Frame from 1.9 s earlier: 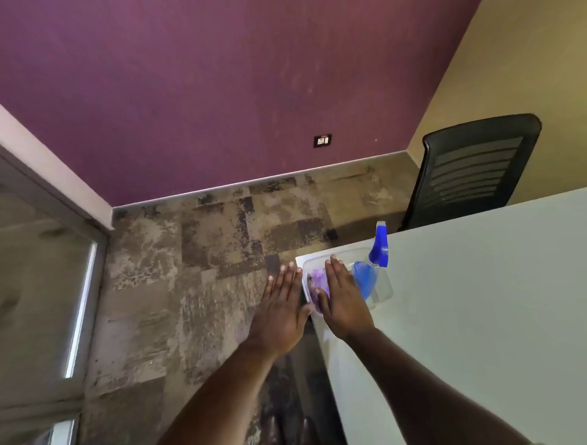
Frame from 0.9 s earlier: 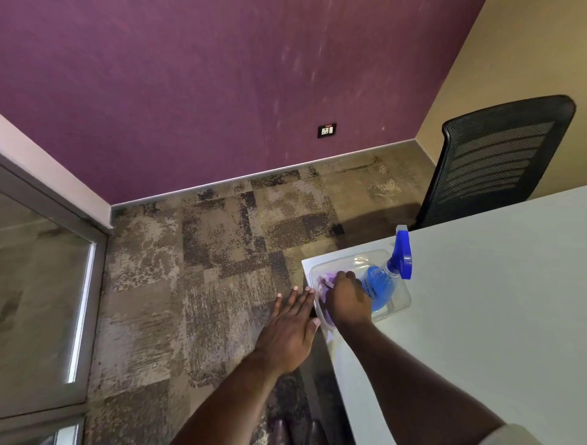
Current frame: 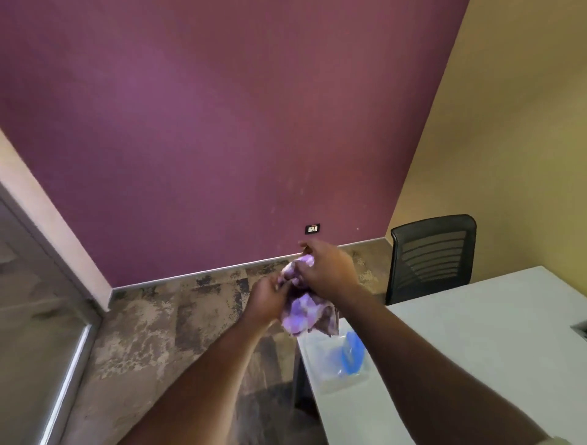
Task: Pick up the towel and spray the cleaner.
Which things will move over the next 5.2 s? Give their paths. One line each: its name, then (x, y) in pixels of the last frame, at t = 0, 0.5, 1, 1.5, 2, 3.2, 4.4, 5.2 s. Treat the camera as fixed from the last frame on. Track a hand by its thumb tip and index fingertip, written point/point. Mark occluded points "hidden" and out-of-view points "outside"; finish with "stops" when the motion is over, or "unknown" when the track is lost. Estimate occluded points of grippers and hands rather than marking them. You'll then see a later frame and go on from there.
purple patterned towel: (307, 301) (248, 225) (238, 212) (253, 232) (255, 230) (316, 289) (289, 242) (216, 159)
blue spray cleaner bottle: (352, 351) (352, 351) (352, 351) (352, 351) (352, 351) (352, 351) (351, 307) (279, 265)
left hand: (291, 281)/(294, 282) (229, 204)/(232, 208) (203, 189)/(210, 193) (231, 230)/(216, 190) (227, 209)/(226, 207) (304, 280)/(303, 274) (274, 231)/(272, 228) (205, 145)/(208, 145)
right hand: (295, 258)/(300, 239) (284, 225)/(291, 203) (272, 209)/(280, 201) (276, 222)/(282, 190) (287, 204)/(290, 206) (348, 313)/(376, 289) (342, 260)/(348, 265) (219, 161)/(243, 187)

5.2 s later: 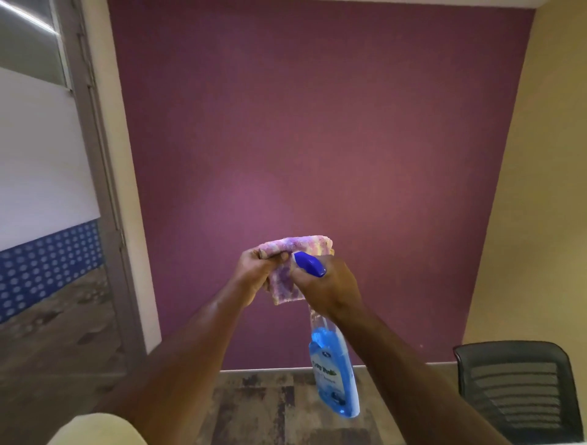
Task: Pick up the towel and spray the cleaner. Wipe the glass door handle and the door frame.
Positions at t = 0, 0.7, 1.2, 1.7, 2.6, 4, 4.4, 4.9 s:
purple patterned towel: (292, 266) (308, 270) (312, 268) (317, 272) (339, 344) (337, 346) (284, 327) (183, 326)
blue spray cleaner bottle: (330, 353) (367, 362) (359, 396) (384, 394) outside outside outside hidden
left hand: (286, 256)/(288, 256) (292, 258)/(293, 261) (297, 255)/(295, 258) (302, 260)/(301, 262) (328, 333)/(327, 331) (323, 333)/(323, 330) (269, 325)/(264, 315) (174, 306)/(172, 307)
right hand: (297, 270)/(310, 287) (338, 278)/(350, 295) (316, 314)/(330, 327) (346, 314)/(359, 329) (393, 402)/(404, 421) (343, 341)/(347, 327) (295, 317)/(302, 306) (193, 299)/(206, 273)

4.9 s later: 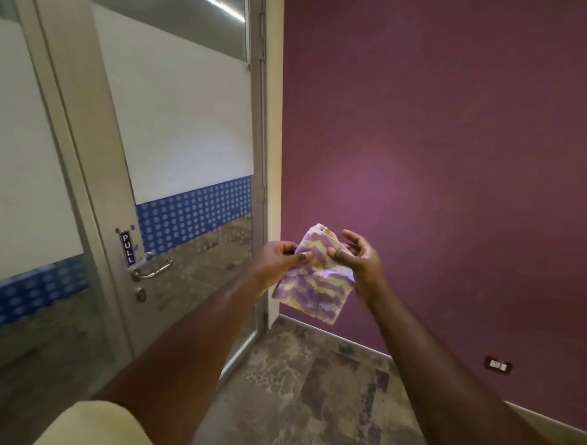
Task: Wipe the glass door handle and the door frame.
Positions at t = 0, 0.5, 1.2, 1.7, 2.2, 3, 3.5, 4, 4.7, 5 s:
purple patterned towel: (316, 275) (257, 233) (183, 234) (159, 220) (135, 226) (139, 246) (144, 259) (148, 263) (155, 272) (162, 270)
left hand: (312, 256)/(308, 256) (249, 224)/(246, 223) (140, 224)/(134, 223) (108, 204)/(102, 191) (112, 202)/(115, 183) (102, 200)/(116, 181) stops
right hand: (329, 254)/(341, 234) (259, 225)/(265, 221) (182, 241)/(179, 231) (158, 224)/(160, 221) (133, 235)/(122, 223) (136, 265)/(125, 248) (144, 280)/(132, 268) (141, 280)/(134, 274) (158, 293)/(141, 283) (167, 291)/(150, 275)

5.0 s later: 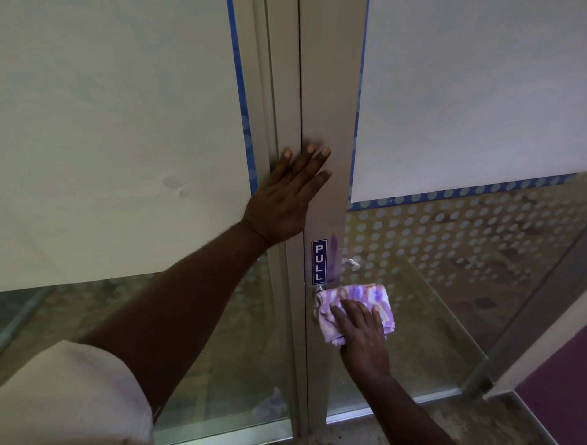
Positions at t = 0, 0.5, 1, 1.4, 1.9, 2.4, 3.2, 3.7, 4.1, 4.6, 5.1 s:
purple patterned towel: (354, 310) (360, 298) (369, 315) (344, 338) (363, 310) (373, 302) (378, 287) (380, 280) (366, 269) (333, 242) (328, 277)
left hand: (298, 188)/(323, 160) (297, 189)/(323, 160) (300, 188)/(323, 162) (302, 190)/(323, 167) (338, 285)/(336, 249) (344, 288)/(356, 269) (356, 290)/(359, 262) (326, 245)/(329, 224) (314, 175)/(325, 133) (314, 170)/(321, 133) (314, 170)/(319, 132)
right hand: (348, 349)/(334, 310) (367, 334)/(359, 296) (358, 329)/(367, 302) (349, 354)/(350, 320) (370, 323)/(367, 288) (370, 301)/(363, 278) (428, 283)/(385, 268) (374, 289)/(386, 272) (363, 278)/(372, 258) (340, 260)/(344, 228) (340, 297)/(332, 268)

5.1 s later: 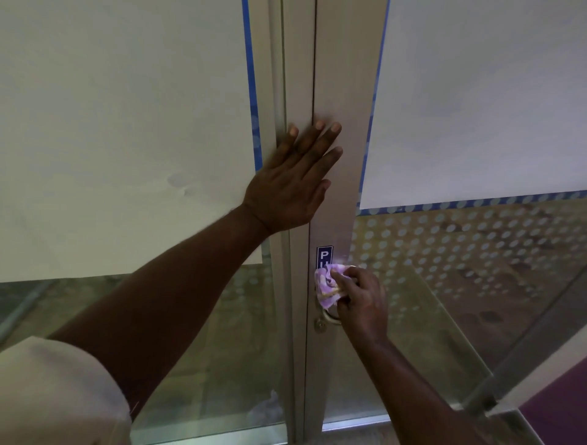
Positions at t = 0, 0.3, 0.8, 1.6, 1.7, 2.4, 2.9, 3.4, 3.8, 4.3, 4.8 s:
purple patterned towel: (332, 284) (329, 299) (329, 300) (320, 280) (319, 299) (327, 318) (364, 309) (393, 309) (385, 318) (359, 322) (335, 324)
right hand: (343, 306)/(336, 276) (338, 318)/(332, 290) (332, 304)/(333, 286) (330, 298)/(326, 271) (327, 309)/(323, 285) (326, 316)/(327, 302) (360, 325)/(360, 309) (386, 314)/(390, 305) (374, 332)/(384, 311) (346, 336)/(364, 314) (329, 340)/(342, 313)

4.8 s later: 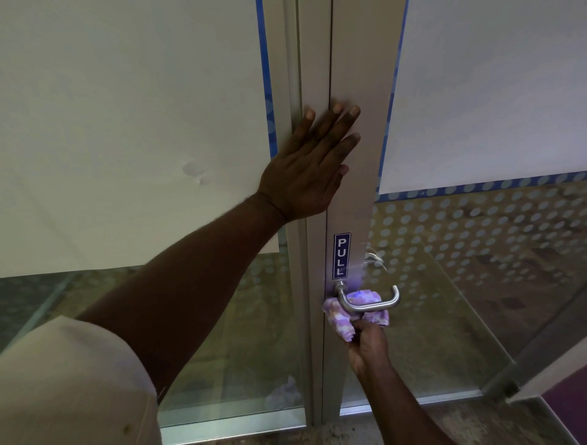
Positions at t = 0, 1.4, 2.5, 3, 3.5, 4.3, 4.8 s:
purple patterned towel: (353, 312) (375, 299) (344, 289) (345, 229) (334, 280) (341, 268) (374, 230)
right hand: (348, 328)/(360, 300) (376, 303)/(374, 292) (346, 290)/(346, 274) (350, 235)/(354, 216) (336, 285)/(337, 268) (350, 274)/(351, 253) (370, 240)/(383, 236)

